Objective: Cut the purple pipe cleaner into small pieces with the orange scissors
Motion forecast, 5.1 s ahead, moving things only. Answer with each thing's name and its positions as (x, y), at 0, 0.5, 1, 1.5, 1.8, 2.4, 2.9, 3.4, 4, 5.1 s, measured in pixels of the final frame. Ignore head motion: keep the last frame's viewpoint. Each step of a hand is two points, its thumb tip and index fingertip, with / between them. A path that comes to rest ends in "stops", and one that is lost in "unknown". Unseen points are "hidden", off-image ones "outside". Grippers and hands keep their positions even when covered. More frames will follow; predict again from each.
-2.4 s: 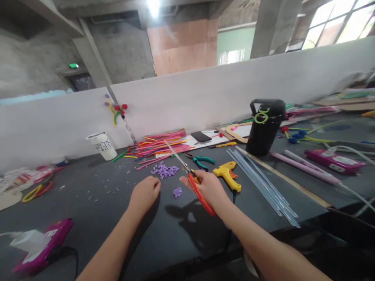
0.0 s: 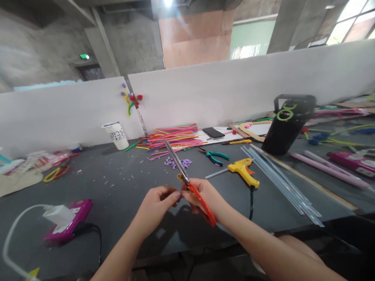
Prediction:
orange-handled scissors: (187, 182) (191, 176) (195, 173) (191, 178) (192, 178) (191, 182) (195, 178) (194, 178) (191, 182) (188, 193)
small purple pipe cleaner piece: (180, 194) (184, 192) (184, 190) (183, 192) (181, 188) (184, 193) (186, 194) (182, 192) (187, 195) (159, 177)
left hand: (179, 193)/(181, 200) (175, 190)/(176, 190) (181, 191)/(178, 204) (182, 196)/(183, 197) (182, 190)/(182, 193) (182, 195)/(183, 199) (183, 193)/(185, 200) (183, 194)/(183, 199) (183, 198)/(185, 200) (158, 180)/(159, 181)
right hand: (181, 195)/(184, 196) (185, 190)/(188, 191) (187, 186)/(189, 189) (185, 192)/(187, 192) (183, 192)/(185, 191) (185, 195)/(187, 194) (184, 192)/(187, 192) (184, 193)/(186, 192) (188, 194)/(188, 195) (183, 207)/(195, 201)

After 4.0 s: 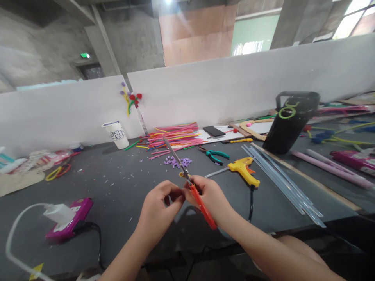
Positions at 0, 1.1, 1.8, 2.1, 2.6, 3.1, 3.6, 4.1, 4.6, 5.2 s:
orange-handled scissors: (189, 181) (187, 193) (183, 193) (182, 193) (182, 193) (182, 193) (188, 185) (194, 178) (190, 180) (184, 192)
small purple pipe cleaner piece: (185, 194) (157, 177) (151, 178) (151, 177) (151, 176) (152, 178) (168, 181) (187, 199) (186, 195) (154, 177)
left hand: (182, 197)/(183, 199) (155, 180)/(157, 180) (152, 180)/(154, 182) (151, 179)/(154, 182) (151, 179)/(153, 179) (150, 179)/(151, 180) (169, 183)/(169, 187) (187, 197)/(188, 201) (183, 199)/(187, 201) (156, 179)/(157, 181)
right hand: (186, 194)/(186, 194) (181, 206)/(193, 200) (181, 204)/(192, 199) (180, 203)/(191, 199) (179, 203)/(191, 200) (178, 202)/(192, 201) (180, 196)/(190, 201) (189, 195)/(191, 197) (189, 195)/(192, 196) (179, 204)/(192, 196)

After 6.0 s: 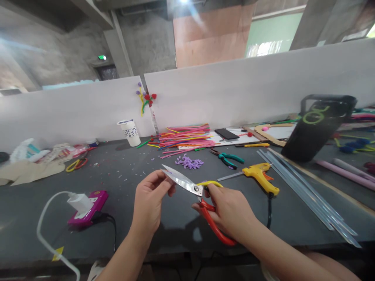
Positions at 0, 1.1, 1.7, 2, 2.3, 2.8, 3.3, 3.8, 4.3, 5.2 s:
orange-handled scissors: (198, 193) (198, 193) (197, 193) (198, 192) (202, 191) (211, 179) (207, 183) (208, 181) (199, 192) (198, 193)
small purple pipe cleaner piece: (170, 176) (168, 176) (168, 175) (168, 175) (174, 177) (200, 199) (202, 198) (189, 186) (171, 177) (168, 176)
left hand: (173, 177)/(173, 180) (172, 178)/(172, 177) (171, 178)/(171, 178) (171, 177)/(170, 177) (174, 177)/(173, 179) (204, 201)/(204, 203) (200, 200)/(201, 200) (190, 190)/(190, 191) (173, 179)/(173, 177) (171, 179)/(172, 178)
right hand: (196, 202)/(208, 200) (194, 207)/(208, 201) (194, 205)/(207, 202) (195, 203)/(209, 201) (196, 199)/(208, 201) (201, 194)/(202, 197) (207, 199)/(208, 200) (201, 195)/(206, 196) (197, 201)/(205, 196) (196, 202)/(207, 200)

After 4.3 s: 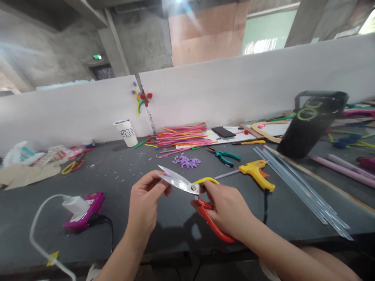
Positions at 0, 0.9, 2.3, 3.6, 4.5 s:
orange-handled scissors: (195, 191) (194, 192) (201, 181) (192, 192) (192, 191)
small purple pipe cleaner piece: (166, 177) (163, 176) (198, 196) (164, 177) (164, 177)
left hand: (168, 178)/(168, 176) (167, 178)/(168, 178) (194, 199)/(198, 201) (167, 180)/(167, 182) (166, 178)/(164, 179)
right hand: (194, 200)/(201, 194) (193, 201)/(203, 199) (202, 197)/(203, 197) (193, 200)/(204, 197) (193, 201)/(205, 198)

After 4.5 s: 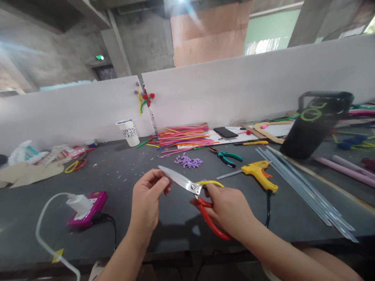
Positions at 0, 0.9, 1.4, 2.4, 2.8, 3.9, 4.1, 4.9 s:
orange-handled scissors: (195, 190) (204, 177) (208, 174) (200, 191) (198, 196) (197, 197) (197, 198) (196, 193)
small purple pipe cleaner piece: (168, 176) (196, 193) (199, 195) (178, 176) (177, 178) (172, 175) (171, 175) (167, 172)
left hand: (169, 177)/(167, 179) (195, 197)/(197, 200) (199, 195)/(200, 198) (177, 178)/(175, 178) (176, 179)/(174, 180) (173, 179)/(172, 179) (173, 178)/(172, 178) (168, 175)/(169, 174)
right hand: (195, 201)/(207, 198) (199, 195)/(202, 194) (198, 189)/(200, 193) (192, 204)/(202, 198) (189, 208)/(201, 206) (190, 209)/(205, 215) (190, 213)/(201, 216) (192, 204)/(203, 199)

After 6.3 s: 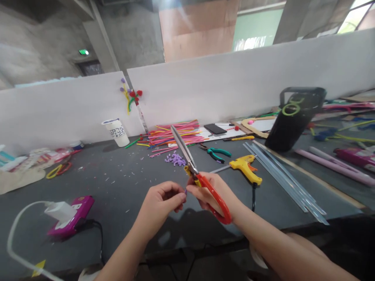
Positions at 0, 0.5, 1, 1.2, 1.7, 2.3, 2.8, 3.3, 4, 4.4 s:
orange-handled scissors: (195, 172) (197, 169) (198, 168) (197, 169) (196, 172) (209, 163) (213, 160) (206, 159) (203, 160) (195, 165)
small purple pipe cleaner piece: (186, 193) (188, 192) (188, 189) (185, 189) (188, 187) (192, 180) hidden hidden hidden hidden
small purple pipe cleaner piece: hidden hidden hidden hidden hidden hidden hidden hidden (178, 166) (185, 186)
left hand: (186, 195)/(186, 197) (189, 196)/(189, 203) (189, 194)/(188, 198) (187, 193)/(186, 198) (187, 187)/(187, 191) (190, 180)/(192, 183) (177, 170)/(178, 174) (184, 163)/(183, 158) (180, 167)/(179, 172) (185, 189)/(184, 193)
right hand: (186, 189)/(189, 191) (191, 188)/(192, 189) (190, 185)/(192, 189) (188, 185)/(192, 188) (189, 186)/(192, 188) (202, 174)/(209, 178) (204, 169)/(212, 175) (197, 168)/(205, 173) (195, 171)/(201, 176) (187, 180)/(192, 186)

